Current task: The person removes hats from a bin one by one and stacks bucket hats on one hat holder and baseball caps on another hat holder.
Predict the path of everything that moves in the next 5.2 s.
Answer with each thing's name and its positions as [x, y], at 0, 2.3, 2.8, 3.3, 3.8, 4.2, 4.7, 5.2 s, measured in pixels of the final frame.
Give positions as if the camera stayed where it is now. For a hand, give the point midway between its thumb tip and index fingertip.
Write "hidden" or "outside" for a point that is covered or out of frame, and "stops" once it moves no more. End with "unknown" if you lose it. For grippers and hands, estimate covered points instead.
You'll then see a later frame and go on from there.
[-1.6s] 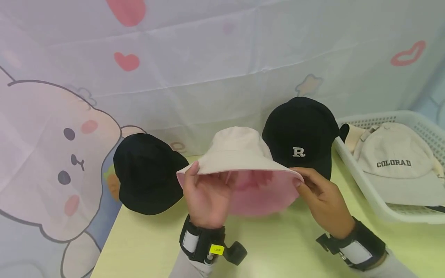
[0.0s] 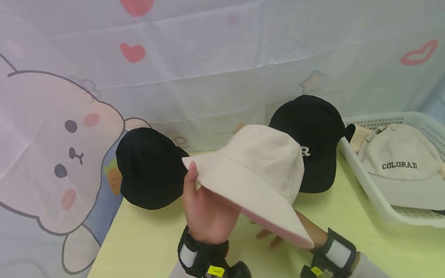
cream bucket hat with strawberry: [254, 176] [236, 176] [218, 172] [204, 170] [192, 167] [178, 157] [162, 147] [149, 132]
left hand: [212, 160] [195, 169] [178, 168] [166, 167] [154, 162] [142, 156] [126, 148] [115, 140]

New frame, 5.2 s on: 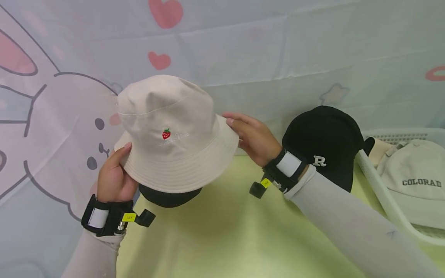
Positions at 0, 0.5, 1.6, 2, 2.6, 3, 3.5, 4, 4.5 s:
cream bucket hat with strawberry: [174, 133] [160, 134] [154, 143] [156, 146] [162, 151] [163, 158] [167, 163] [168, 167] [169, 168]
left hand: [144, 138] [135, 136] [135, 141] [137, 143] [146, 152] [144, 160] [147, 165] [153, 167] [153, 170]
right hand: [231, 121] [214, 116] [201, 124] [202, 128] [208, 138] [207, 145] [207, 148] [209, 154] [209, 156]

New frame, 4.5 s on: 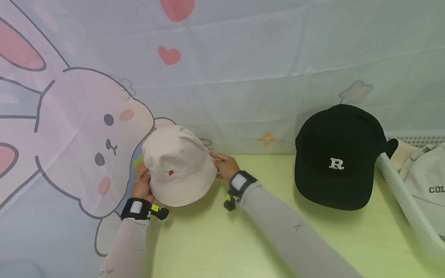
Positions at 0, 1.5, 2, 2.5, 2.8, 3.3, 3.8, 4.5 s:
left hand: [162, 166] [164, 170] [167, 173] unknown
right hand: [218, 154] [220, 158] [226, 168] [229, 172] [230, 173] [233, 177] [235, 182] [240, 194]

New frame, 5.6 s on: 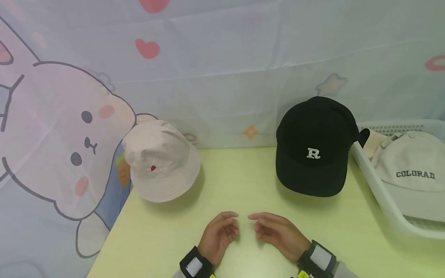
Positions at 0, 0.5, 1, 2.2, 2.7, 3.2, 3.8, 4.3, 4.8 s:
left hand: [239, 211] [238, 209] [238, 209] [239, 209] [240, 206] [252, 193] [268, 177] [278, 171] [278, 169]
right hand: [258, 213] [291, 222] [309, 223] [348, 228] [352, 227] [380, 215] [409, 186] [417, 172] [397, 175]

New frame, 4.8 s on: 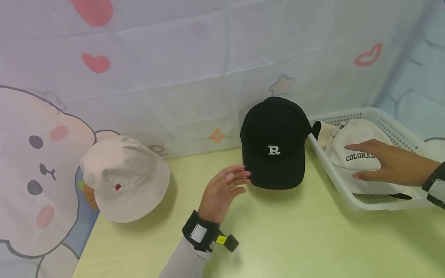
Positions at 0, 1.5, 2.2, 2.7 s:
right hand: [345, 160] [345, 178] [347, 167] [349, 161]

